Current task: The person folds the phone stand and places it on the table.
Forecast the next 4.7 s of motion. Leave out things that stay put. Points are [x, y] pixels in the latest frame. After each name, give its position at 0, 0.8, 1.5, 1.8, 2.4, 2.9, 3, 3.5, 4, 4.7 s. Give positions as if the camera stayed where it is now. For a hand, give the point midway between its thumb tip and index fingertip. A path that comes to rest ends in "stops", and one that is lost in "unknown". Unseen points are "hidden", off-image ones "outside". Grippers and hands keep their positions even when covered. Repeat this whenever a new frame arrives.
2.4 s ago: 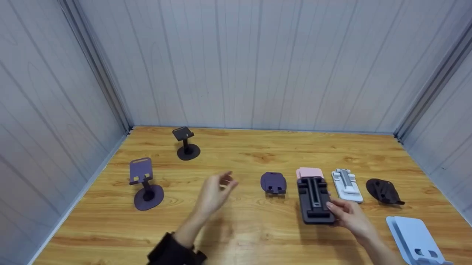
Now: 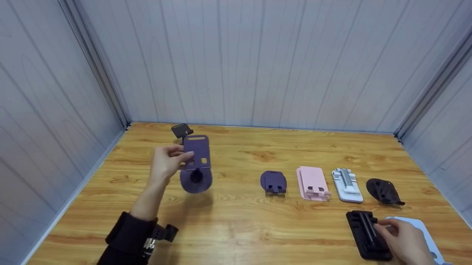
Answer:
purple round-base phone stand: [196, 163] [253, 174] [270, 182] [273, 182] [278, 181] [282, 184] [283, 184] [284, 189] stops
left hand: [188, 151] [247, 161] [264, 169] [266, 168] [271, 170] [273, 174] [273, 175] [276, 181] stops
right hand: [371, 224] [285, 188] [273, 187] [276, 184] [283, 180] [285, 180] [286, 180] [291, 179] [293, 180] [291, 175]

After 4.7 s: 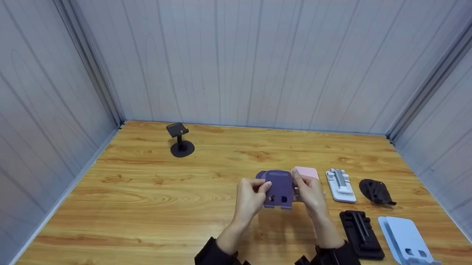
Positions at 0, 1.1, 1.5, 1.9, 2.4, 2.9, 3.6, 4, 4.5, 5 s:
purple round-base phone stand: [279, 188] [283, 184] [284, 185] [284, 186] [282, 182] [279, 182] [294, 194] [312, 212] [319, 223] [319, 224]
left hand: [268, 182] [269, 172] [271, 174] [270, 175] [266, 172] [264, 171] [249, 167] [197, 145] [183, 135] [179, 142]
right hand: [286, 175] [288, 174] [288, 173] [288, 174] [290, 171] [284, 181] [302, 192] [321, 211] [328, 223] [329, 225]

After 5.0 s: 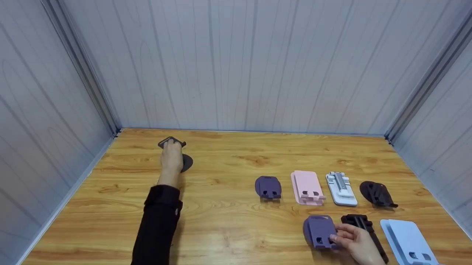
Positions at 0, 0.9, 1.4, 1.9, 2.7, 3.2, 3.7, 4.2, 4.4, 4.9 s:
dark gray round-base phone stand: [178, 153] [184, 171] [184, 172] [207, 169] [257, 190] [267, 197] [269, 199] stops
left hand: [176, 149] [176, 157] [171, 163] [194, 161] [246, 183] [255, 192] [259, 196] [262, 200] stops
right hand: [330, 230] [329, 233] [331, 225] [302, 208] [271, 191] [272, 191] stops

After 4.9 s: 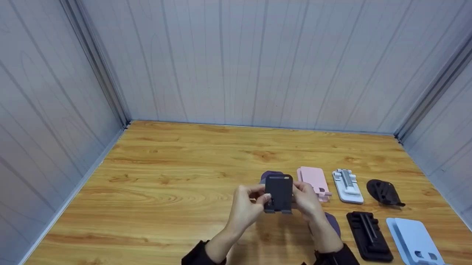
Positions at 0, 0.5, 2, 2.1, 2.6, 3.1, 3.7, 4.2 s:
left hand: [269, 192] [264, 189] [266, 180] [267, 181] [266, 180] [264, 181] [264, 182] [263, 176]

